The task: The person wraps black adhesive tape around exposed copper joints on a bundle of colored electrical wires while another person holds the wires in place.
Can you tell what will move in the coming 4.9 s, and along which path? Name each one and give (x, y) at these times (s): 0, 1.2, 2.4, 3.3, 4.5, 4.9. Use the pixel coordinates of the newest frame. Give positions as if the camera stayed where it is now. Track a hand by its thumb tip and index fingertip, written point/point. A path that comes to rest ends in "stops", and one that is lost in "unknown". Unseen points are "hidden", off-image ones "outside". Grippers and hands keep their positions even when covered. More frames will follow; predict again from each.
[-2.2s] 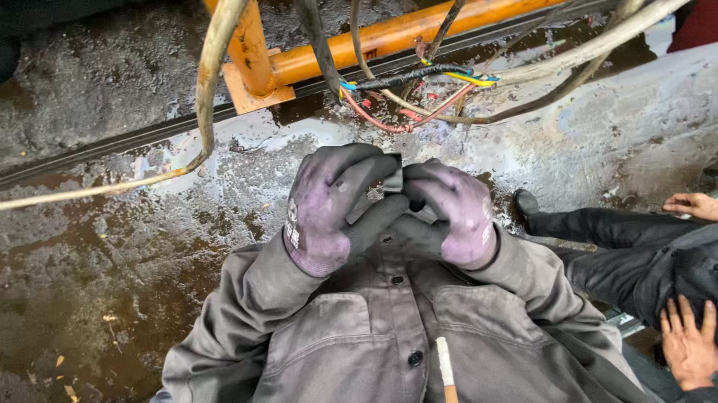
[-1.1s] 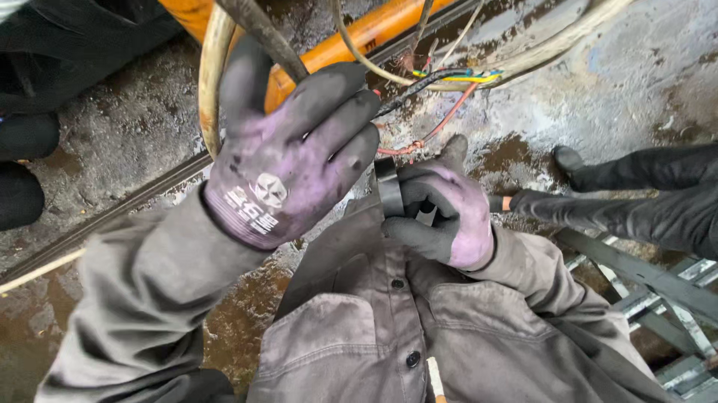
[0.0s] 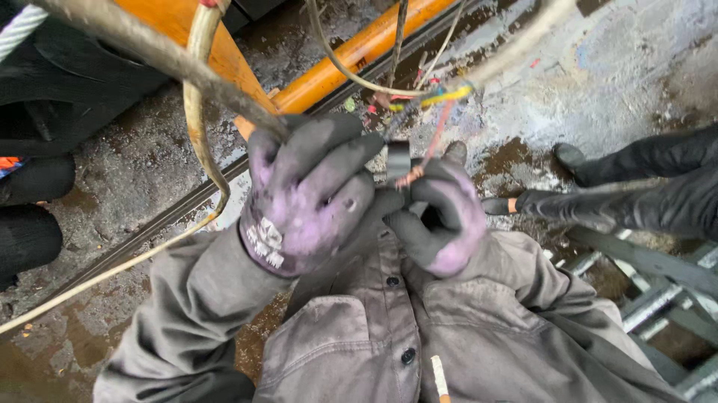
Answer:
black electrical tape roll: (398, 166) (325, 182) (235, 117) (288, 114) (320, 148) (341, 169)
spliced cable with colored wires: (413, 140) (304, 194) (263, 169) (302, 189) (282, 173) (279, 179)
left hand: (380, 194)/(366, 178) (355, 245)/(298, 199) (302, 188)/(257, 137) (298, 195)/(292, 187) (314, 172)/(298, 133) (301, 165)/(297, 142)
right hand: (389, 216)/(408, 186) (393, 201)/(395, 196) (250, 155)/(292, 136) (302, 162)/(302, 112) (344, 221)/(339, 146) (373, 238)/(363, 161)

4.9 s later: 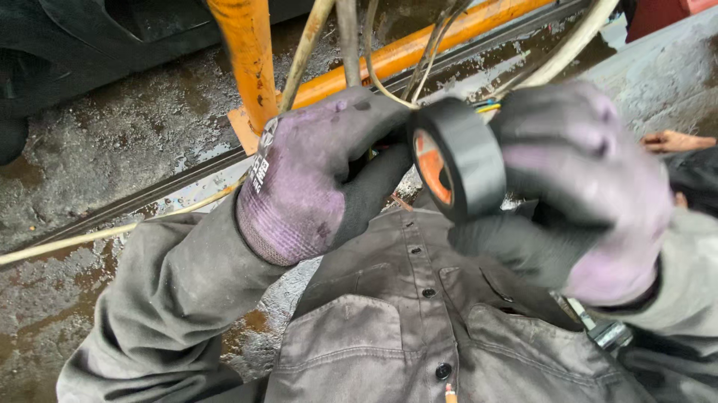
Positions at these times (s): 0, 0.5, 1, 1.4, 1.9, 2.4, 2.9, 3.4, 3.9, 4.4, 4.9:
black electrical tape roll: (457, 160) (432, 216) (424, 196) (422, 187) (424, 178) (409, 176) (405, 169) (413, 172) (416, 166) (361, 214) (406, 196)
spliced cable with colored wires: (421, 152) (444, 154) (420, 147) (422, 169) (431, 155) (435, 172) (432, 163) (440, 163) (451, 207) (411, 113) (413, 131)
left hand: (406, 150)/(417, 125) (401, 197)/(404, 175) (367, 182)/(382, 168) (365, 205)/(391, 179) (374, 235)/(392, 196) (380, 230)/(401, 211) (391, 234)/(412, 215) (408, 253)/(415, 246) (391, 254)/(415, 243) (372, 228)/(381, 192) (365, 168)/(368, 131)
right hand: (465, 237)/(497, 153) (435, 213)/(443, 205) (416, 242)/(445, 164) (429, 214)/(446, 189) (433, 181)/(421, 128) (430, 168)/(413, 113) (445, 137)/(427, 97) (424, 153)/(443, 73) (450, 177)/(450, 158) (460, 232)/(412, 149) (453, 240)/(441, 180)

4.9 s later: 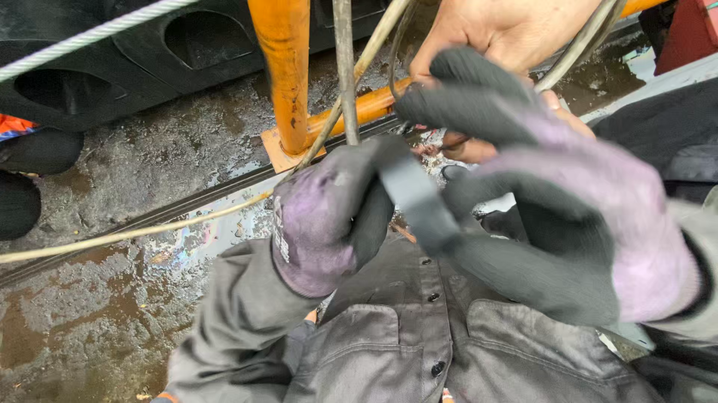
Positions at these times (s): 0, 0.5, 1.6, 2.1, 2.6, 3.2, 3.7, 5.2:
black electrical tape roll: (420, 201) (427, 174) (455, 142) (428, 229) (434, 187) (455, 141) (417, 223) (461, 240)
spliced cable with colored wires: (426, 146) (448, 177) (415, 180) (460, 180) (465, 185) (423, 163) (470, 174) (434, 166)
left hand: (383, 179)/(387, 145) (391, 243)/(410, 186) (414, 206)/(428, 197) (437, 252)/(436, 189) (438, 247)/(443, 209) (421, 209)/(440, 194) (454, 243)/(449, 199) (402, 219)/(424, 180)
right hand: (463, 243)/(451, 187) (495, 180)/(492, 153) (479, 220)/(462, 177) (504, 137)/(496, 137) (494, 178)/(500, 151) (449, 192)/(471, 161) (432, 230)/(450, 221) (448, 274)/(480, 223)

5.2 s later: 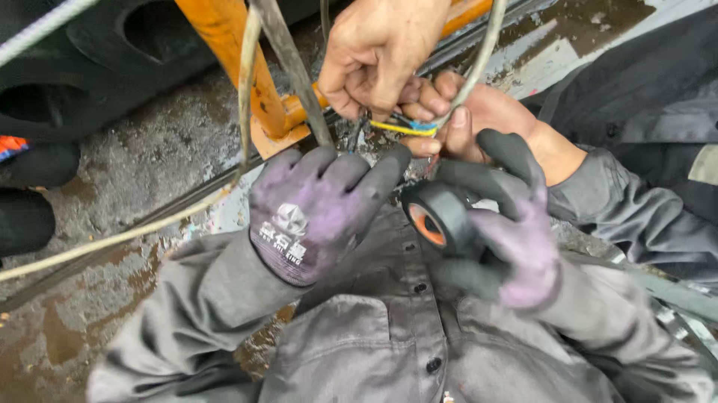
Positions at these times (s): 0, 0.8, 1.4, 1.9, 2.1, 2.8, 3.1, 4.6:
black electrical tape roll: (438, 218) (389, 151) (434, 197) (384, 146) (395, 148) (460, 189) (415, 190) (423, 136)
spliced cable with colored wires: (395, 142) (367, 148) (395, 137) (398, 137) (384, 134) (410, 137) (399, 128) (363, 143)
left hand: (372, 205)/(386, 160) (385, 219)/(399, 203) (369, 207)/(385, 165) (388, 206)/(381, 182) (395, 202)/(394, 200) (394, 214)/(396, 176) (429, 216)/(387, 172) (386, 191)/(386, 181)
right hand: (431, 255)/(452, 198) (399, 176)/(410, 127) (419, 210)/(445, 182) (423, 142)/(440, 105) (410, 158)/(421, 106) (457, 206)/(484, 169) (410, 211)/(422, 170) (407, 160)/(431, 64)

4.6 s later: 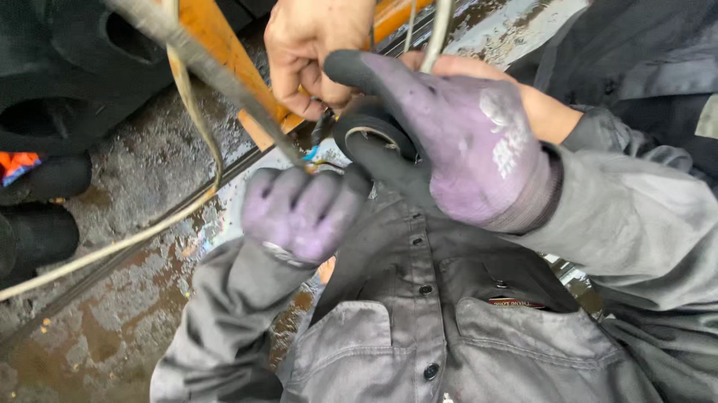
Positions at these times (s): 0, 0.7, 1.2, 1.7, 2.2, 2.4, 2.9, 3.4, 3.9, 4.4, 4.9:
black electrical tape roll: (375, 134) (337, 149) (312, 143) (361, 138) (345, 115) (338, 122) (316, 125) (384, 187) (344, 124) (340, 140) (370, 192)
spliced cable with colored wires: (328, 140) (356, 142) (345, 144) (346, 102) (340, 118) (336, 127) (346, 128) (345, 116) (344, 122) (333, 151) (326, 132)
left hand: (359, 188)/(354, 179) (368, 230)/(350, 173) (324, 172)/(267, 136) (305, 146)/(297, 131) (329, 136)/(314, 95) (341, 163)/(293, 130) (337, 126)/(238, 72) (392, 218)/(324, 141) (371, 161)/(283, 130) (389, 180)/(269, 107) (348, 180)/(250, 116)
right hand: (365, 160)/(370, 56) (387, 69)/(382, 78) (390, 68)/(385, 76) (407, 105)/(392, 93) (378, 136)/(358, 115) (372, 166)/(356, 126) (371, 157)/(367, 136) (395, 133)/(383, 116) (379, 164)/(372, 131) (400, 220)/(381, 153) (365, 168)/(354, 135)

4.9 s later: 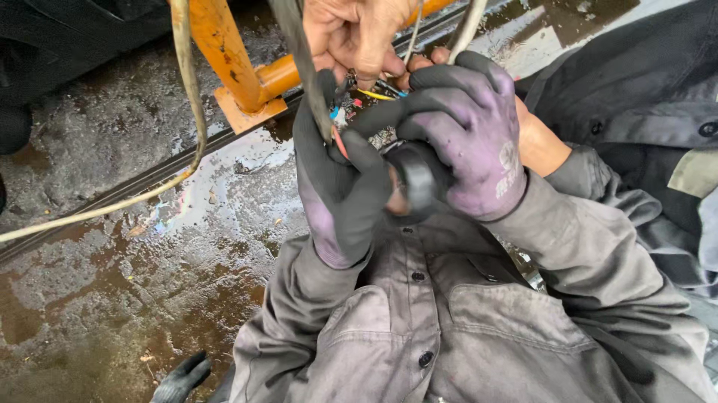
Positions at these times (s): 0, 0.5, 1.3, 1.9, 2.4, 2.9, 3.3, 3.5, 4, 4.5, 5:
black electrical tape roll: (411, 182) (373, 189) (351, 163) (386, 144) (382, 141) (394, 119) (417, 87) (448, 70) (397, 200) (365, 204) hidden
spliced cable with colored wires: (372, 118) (371, 118) (377, 126) (392, 146) (391, 144) (400, 137) (391, 132) (405, 121) (409, 120) (415, 135) (423, 154)
left hand: (392, 167)/(300, 86) (392, 198)/(363, 152) (365, 192)/(349, 168) (379, 197)/(371, 162) (417, 168)/(393, 126) (297, 108)/(282, 47) (368, 102)/(330, 69) (381, 136)/(364, 100) (360, 147)/(402, 119) (374, 180)/(371, 137) (382, 182)/(400, 131)
right hand: (402, 159)/(403, 125) (399, 145)/(404, 121) (402, 185)/(397, 132) (404, 188)/(412, 159) (416, 197)/(420, 178) (453, 137)/(441, 126) (402, 131)/(448, 110) (429, 92)/(489, 59) (495, 46)/(469, 78) (466, 94)/(443, 106) (422, 188)/(444, 157)

